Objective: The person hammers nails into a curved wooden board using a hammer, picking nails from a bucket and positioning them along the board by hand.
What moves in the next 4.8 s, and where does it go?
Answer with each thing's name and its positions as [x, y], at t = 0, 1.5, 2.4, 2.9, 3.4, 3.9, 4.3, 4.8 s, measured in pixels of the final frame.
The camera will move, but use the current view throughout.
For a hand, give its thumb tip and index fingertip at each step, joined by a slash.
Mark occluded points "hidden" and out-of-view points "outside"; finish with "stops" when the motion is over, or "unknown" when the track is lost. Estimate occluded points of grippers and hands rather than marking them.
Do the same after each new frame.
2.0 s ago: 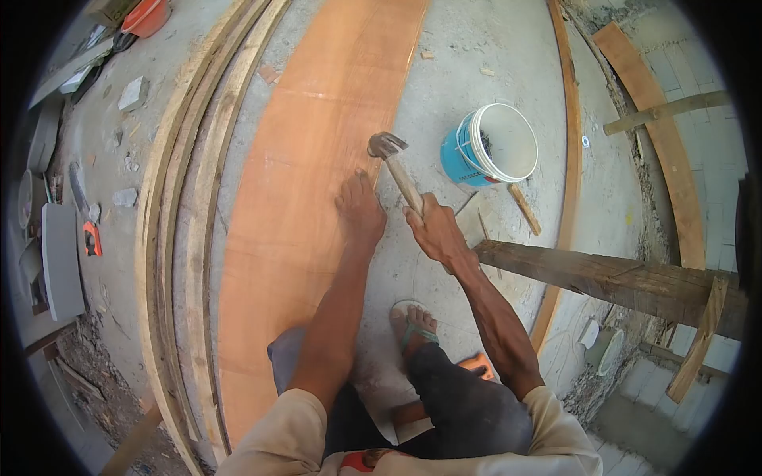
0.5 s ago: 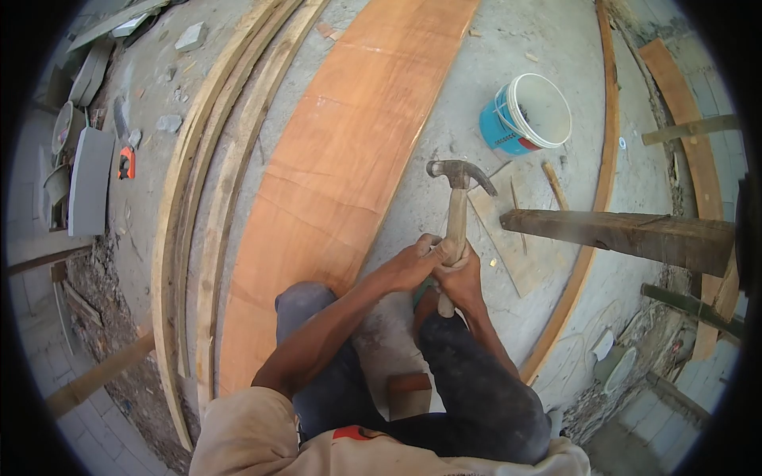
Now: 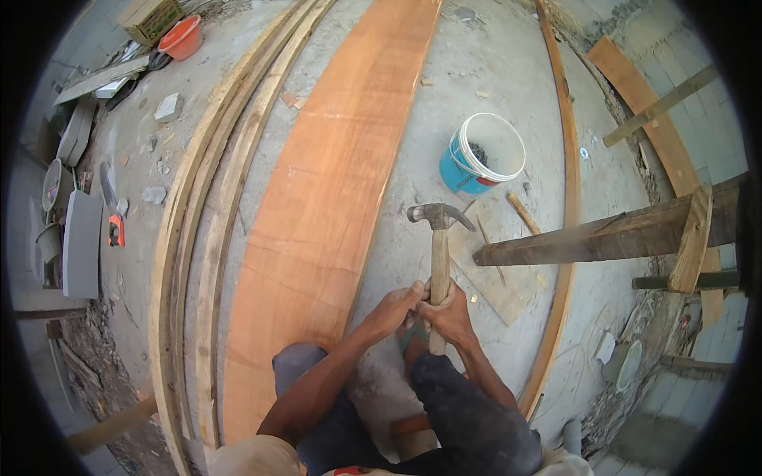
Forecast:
claw hammer with wooden handle: [441, 250] [402, 275] [433, 274] [442, 289] [396, 281] [400, 275] [446, 333] [456, 353]
left hand: [418, 282]/[433, 297] [351, 258]/[352, 255] [338, 277]/[332, 260] [341, 275]/[333, 256] [341, 277]/[333, 257] [338, 272]/[326, 260] [400, 277]/[404, 269] [476, 309]/[478, 298]
right hand: [415, 302]/[427, 291] [403, 310]/[411, 309] [400, 308]/[404, 305] [402, 303]/[404, 296] [404, 305]/[412, 296] [402, 306]/[414, 309] [436, 355]/[441, 359] [460, 383]/[466, 387]

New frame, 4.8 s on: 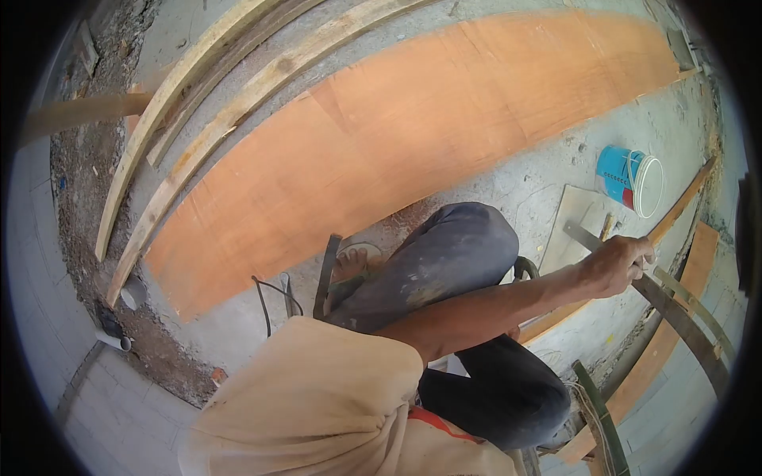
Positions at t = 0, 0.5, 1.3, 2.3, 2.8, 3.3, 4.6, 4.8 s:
claw hammer with wooden handle: [522, 276] [542, 215] [488, 217] [475, 199] [501, 200] [524, 244] [508, 234] [508, 234]
blue and white bucket of nails: [631, 181] [631, 181] [631, 181] [631, 181] [631, 181] [631, 181] [630, 180] [607, 183]
left hand: [640, 269]/[645, 263] [535, 165]/[537, 155] [450, 172]/[454, 160] [437, 167]/[456, 149] [435, 163]/[453, 141] [431, 166]/[448, 145] [362, 175]/[358, 156] [365, 178]/[363, 159]
right hand: [502, 302]/[500, 309] [527, 249]/[527, 255] [482, 259]/[484, 257] [482, 245]/[486, 248] [494, 251]/[494, 249] [500, 259]/[495, 255] [622, 185]/[628, 181] [587, 217]/[590, 209]

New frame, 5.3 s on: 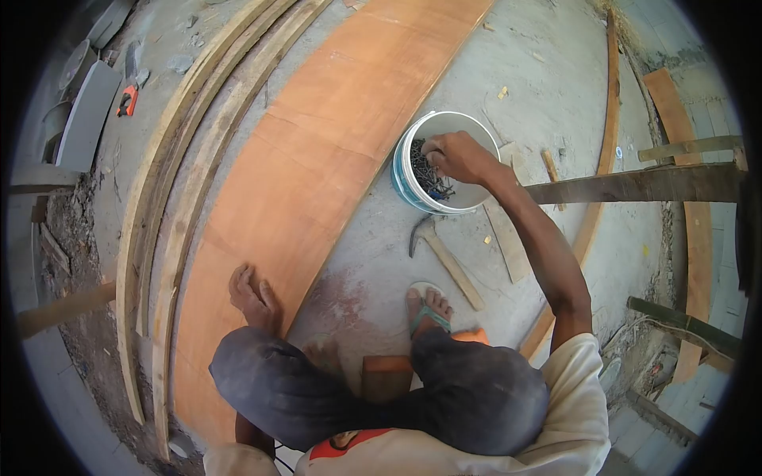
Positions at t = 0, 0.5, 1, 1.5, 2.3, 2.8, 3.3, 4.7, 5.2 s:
claw hammer with wooden handle: [443, 256] [443, 256] [443, 256] [443, 256] [442, 253] [342, 307] [316, 320] [360, 314] [395, 298]
small metal nail: hidden hidden [458, 159] [322, 315] [282, 305] [284, 306] [282, 302] hidden hidden
left hand: [262, 283]/[251, 268] [247, 304]/[234, 293] [227, 337]/[221, 327] [316, 330]/[318, 307] [286, 305]/[284, 303] [287, 306]/[287, 304] [286, 303]/[280, 298] [283, 297]/[261, 289] [268, 296]/[254, 289]
right hand: [431, 161]/[426, 163] [438, 161]/[441, 156] [459, 156]/[459, 150] [328, 318]/[326, 311] [444, 274]/[456, 263] [356, 332]/[364, 324] [327, 343]/[337, 332] [333, 332]/[341, 316] [401, 312]/[411, 296]

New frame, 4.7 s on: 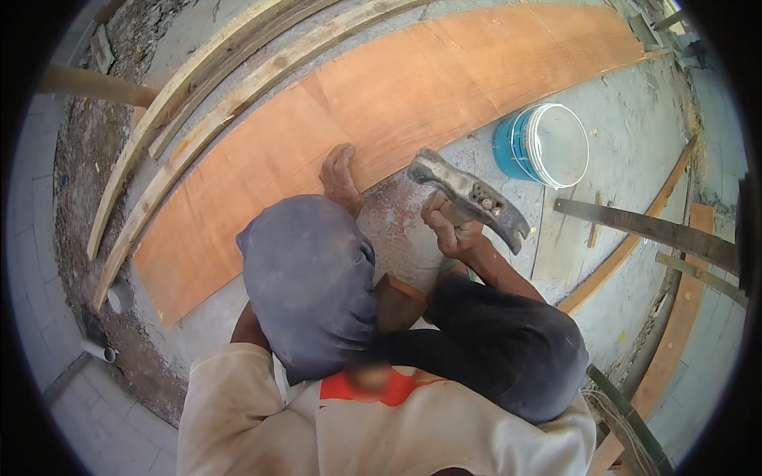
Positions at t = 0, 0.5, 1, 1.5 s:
claw hammer with wooden handle: [462, 207] [481, 217] [516, 248] [503, 237]
left hand: [364, 169]/[352, 148] [350, 160]/[347, 143] [335, 155]/[331, 139] [458, 128]/[447, 121]
right hand: [419, 215]/[430, 205] [474, 233]/[486, 226] [549, 210]/[547, 208] [491, 257]/[506, 243]

